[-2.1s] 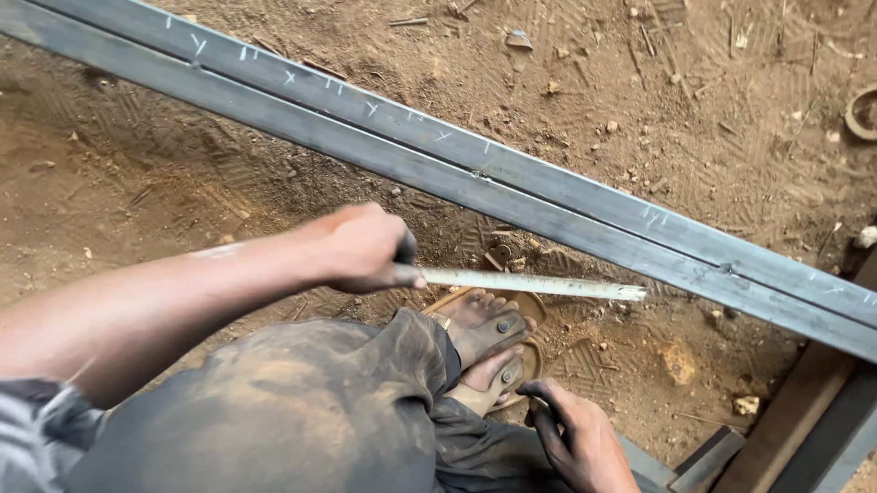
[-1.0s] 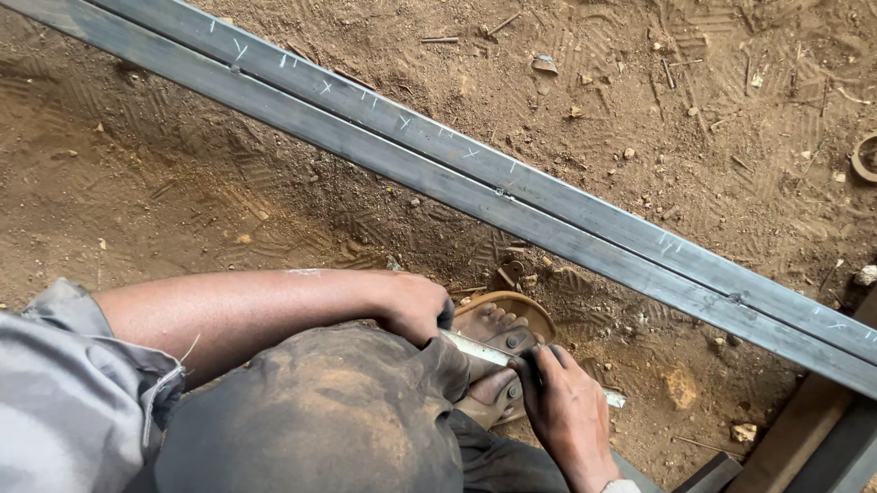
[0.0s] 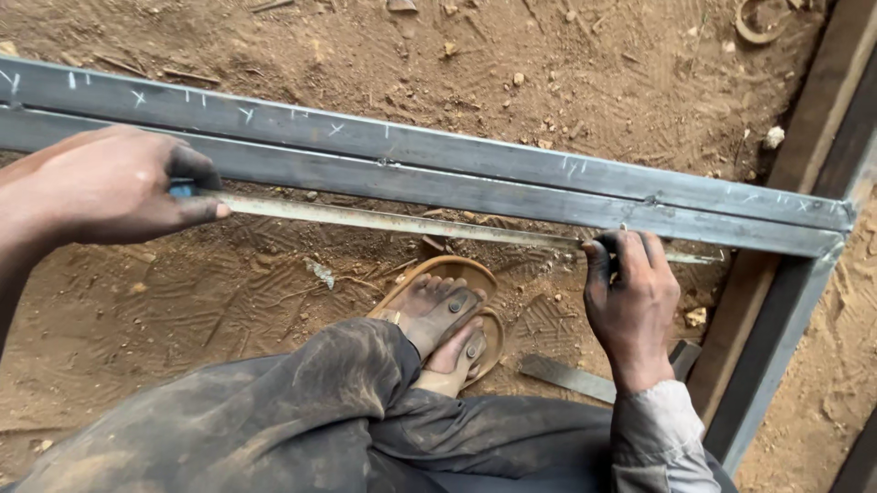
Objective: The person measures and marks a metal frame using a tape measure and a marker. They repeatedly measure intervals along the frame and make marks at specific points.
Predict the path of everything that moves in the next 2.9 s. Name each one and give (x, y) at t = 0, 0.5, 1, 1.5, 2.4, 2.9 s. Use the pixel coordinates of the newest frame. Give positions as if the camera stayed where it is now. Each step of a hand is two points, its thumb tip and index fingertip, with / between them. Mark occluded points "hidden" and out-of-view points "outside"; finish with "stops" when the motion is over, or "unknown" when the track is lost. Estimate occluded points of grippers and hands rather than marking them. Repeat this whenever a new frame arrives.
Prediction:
tape measure: (185, 192) (220, 201) (229, 212) (218, 183) (192, 82) (391, 234)
small white chalk marker: (622, 229) (600, 229) (593, 230) hidden hidden hidden
left hand: (220, 212)/(205, 175) (254, 227)/(234, 214) (257, 230)/(242, 215) (257, 193)/(248, 183) (240, 106)/(223, 89) (397, 208)/(391, 192)
right hand: (594, 241)/(604, 239) (574, 244)/(579, 228) (568, 246)/(569, 233) (579, 241)/(596, 214) (551, 252)/(562, 219) (462, 306)/(479, 240)

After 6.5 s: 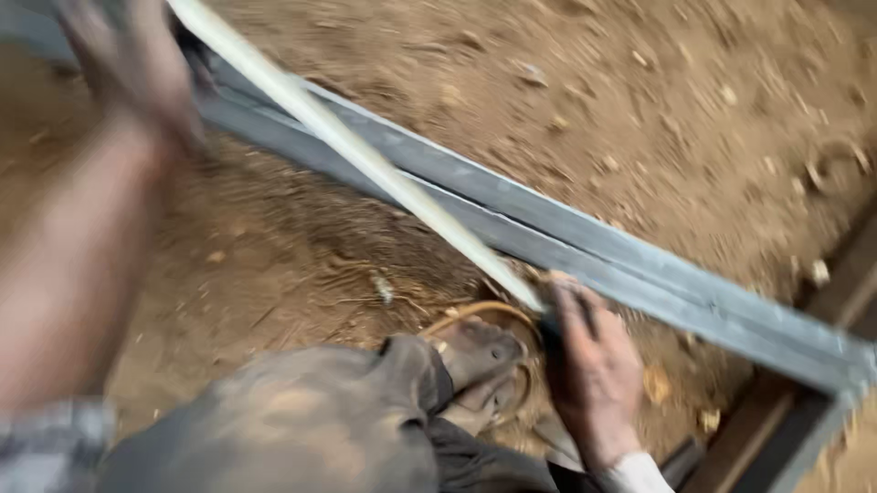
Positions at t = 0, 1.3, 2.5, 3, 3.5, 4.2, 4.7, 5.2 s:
tape measure: (370, 162) (372, 118) (391, 118) (334, 74) (331, 75) (391, 130) (401, 136) (402, 139)
right hand: (549, 331)/(557, 279) (716, 262)/(715, 264) (634, 221)/(636, 216) (646, 213)/(660, 198) (622, 204)/(634, 206) (620, 217)/(618, 217) (633, 221)/(632, 216) (615, 237)/(626, 217)

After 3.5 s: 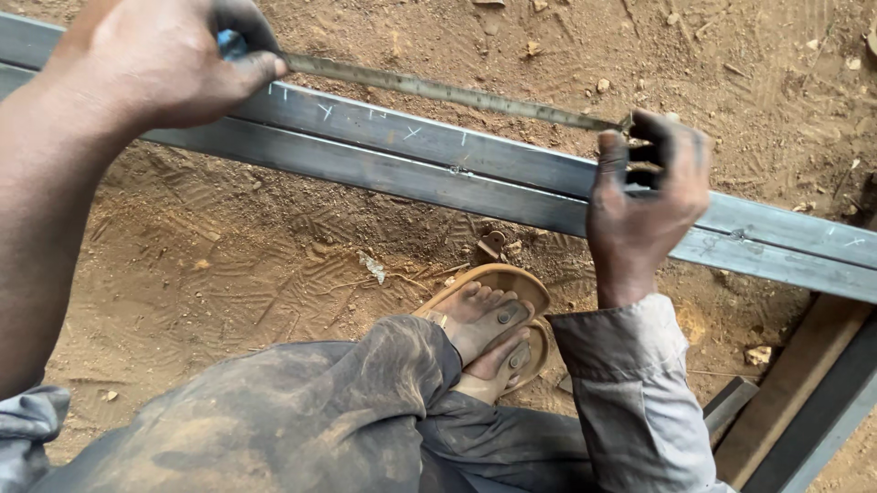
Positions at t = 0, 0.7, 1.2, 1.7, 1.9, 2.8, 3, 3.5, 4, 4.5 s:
tape measure: (233, 45) (327, 95) (340, 99) (345, 102) stops
small white chalk marker: hidden hidden hidden hidden (519, 146) (481, 134) (480, 147) (641, 173) (589, 168) (587, 165)
left hand: (271, 69)/(259, 50) (310, 99)/(301, 88) (326, 98)/(315, 90) (332, 99)/(320, 92) (330, 97)/(321, 90) (332, 102)/(310, 91) (330, 98)/(313, 89) (325, 98)/(323, 88) (326, 104)/(323, 84) (327, 100)/(329, 85)
right hand: (612, 128)/(628, 127) (616, 144)/(614, 144) (632, 145)/(631, 139) (607, 170)/(617, 144) (528, 154)/(535, 145) (485, 144)/(491, 140) (484, 154)/(495, 153) (650, 181)/(654, 172) (586, 171)/(590, 165) (587, 168)/(589, 162)

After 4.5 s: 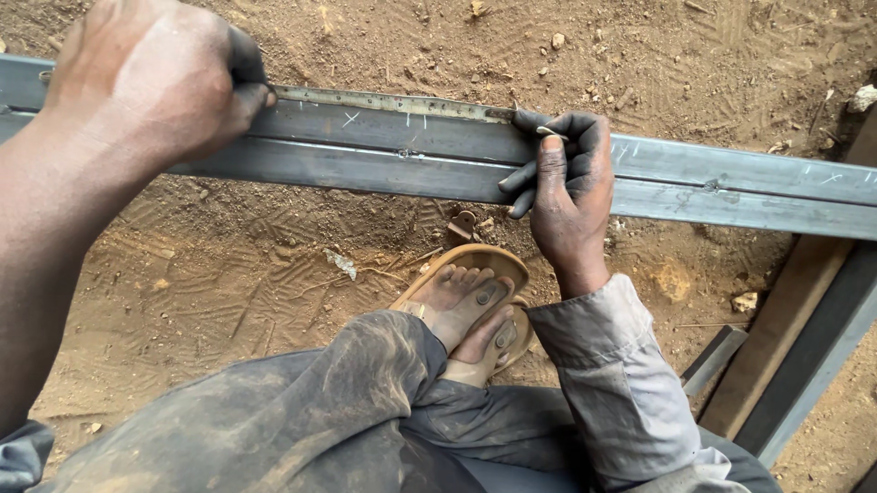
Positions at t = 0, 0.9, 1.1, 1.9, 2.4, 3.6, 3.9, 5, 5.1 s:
tape measure: (278, 93) (280, 93) (277, 94) (275, 96) (279, 95) outside outside hidden hidden
small white chalk marker: (551, 131) (517, 124) (515, 124) (517, 164) (521, 160) (428, 139) (466, 135) (395, 278) (397, 277)
left hand: (255, 92)/(256, 74) (253, 87)/(250, 84) (259, 90)/(252, 84) (257, 93)/(255, 82) (254, 88)/(255, 79) outside outside (151, 185)/(123, 103) (191, 195)/(170, 109)
right hand: (550, 135)/(553, 128) (524, 131)/(527, 125) (521, 129)/(524, 126) (523, 170)/(530, 169) (527, 168)/(535, 170) (435, 141)/(444, 138) (467, 139)/(476, 142) (406, 284)/(407, 272) (405, 282)/(406, 270)

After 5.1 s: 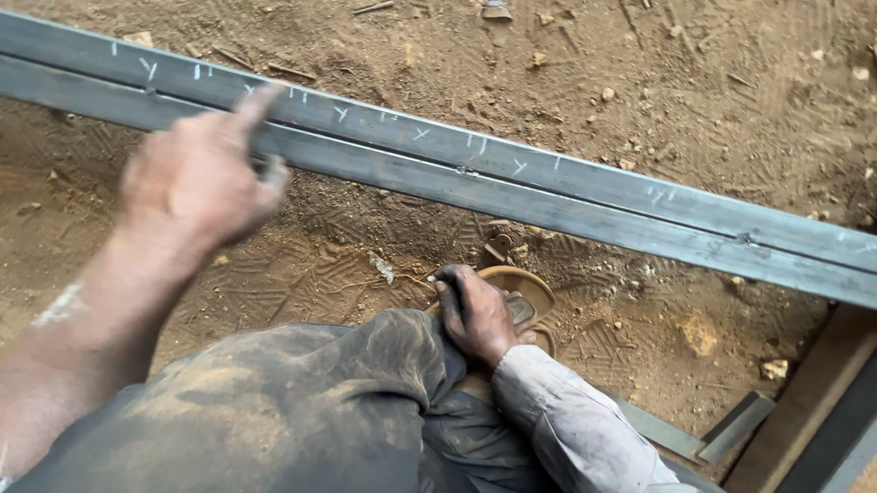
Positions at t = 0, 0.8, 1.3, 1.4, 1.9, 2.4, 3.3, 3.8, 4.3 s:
tape measure: hidden hidden (438, 314) (467, 283) (480, 267) (443, 36) (472, 115) (507, 132) (507, 133)
small white chalk marker: (432, 278) hidden hidden hidden hidden (661, 234) (741, 174) (761, 187) (761, 183)
left hand: (276, 171)/(274, 99) (516, 265)/(523, 204) (494, 299)/(484, 287) (493, 312)/(496, 266) (477, 287)/(463, 240) (476, 66)/(446, 39) (460, 130)/(442, 116) (482, 140)/(467, 116) (484, 142)/(463, 113)
right hand: (438, 284)/(441, 273) (440, 295)/(442, 275) (482, 277)/(475, 265) (495, 289)/(481, 279) (732, 356)/(719, 347) (673, 245)/(671, 228) (742, 195)/(765, 170) (761, 194)/(780, 184) (760, 193)/(781, 181)

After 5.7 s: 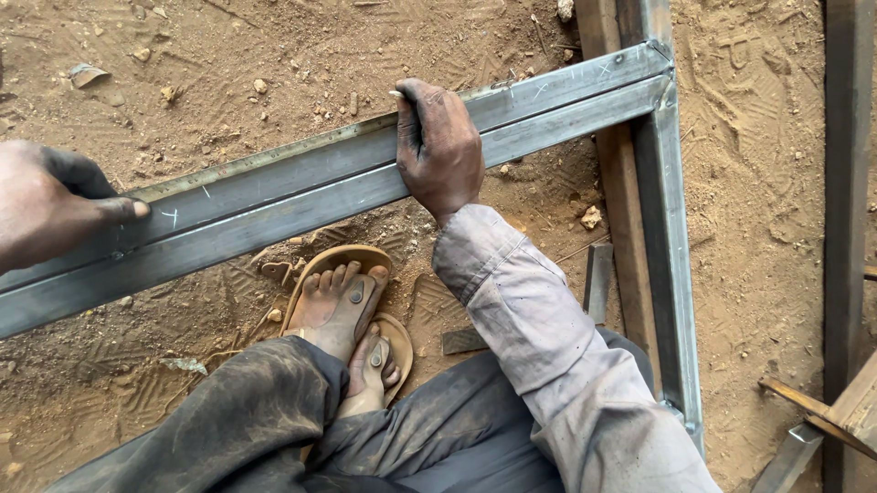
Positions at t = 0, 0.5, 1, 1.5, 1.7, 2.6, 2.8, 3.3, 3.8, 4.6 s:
tape measure: (126, 194) (135, 198) (137, 198) (142, 195) (142, 195) (138, 198) (139, 199) (145, 196) stops
small white chalk marker: (396, 93) (401, 92) (406, 93) (404, 94) (403, 94) (432, 76) (428, 80) (384, 133) (375, 136) (430, 111)
left hand: (140, 214)/(112, 213) (150, 213)/(110, 200) (148, 215)/(115, 195) (150, 218)/(114, 209) (153, 216)/(119, 208) (150, 215)/(119, 195) (150, 216)/(119, 191) (145, 219)/(109, 203) stops
right hand: (403, 102)/(406, 82) (406, 102)/(409, 85) (404, 98)/(411, 86) (406, 104)/(410, 82) (404, 102)/(410, 85) (431, 88)/(437, 74) (428, 91)/(433, 75) (388, 141)/(392, 134) (376, 144)/(381, 136) (431, 113)/(440, 114)

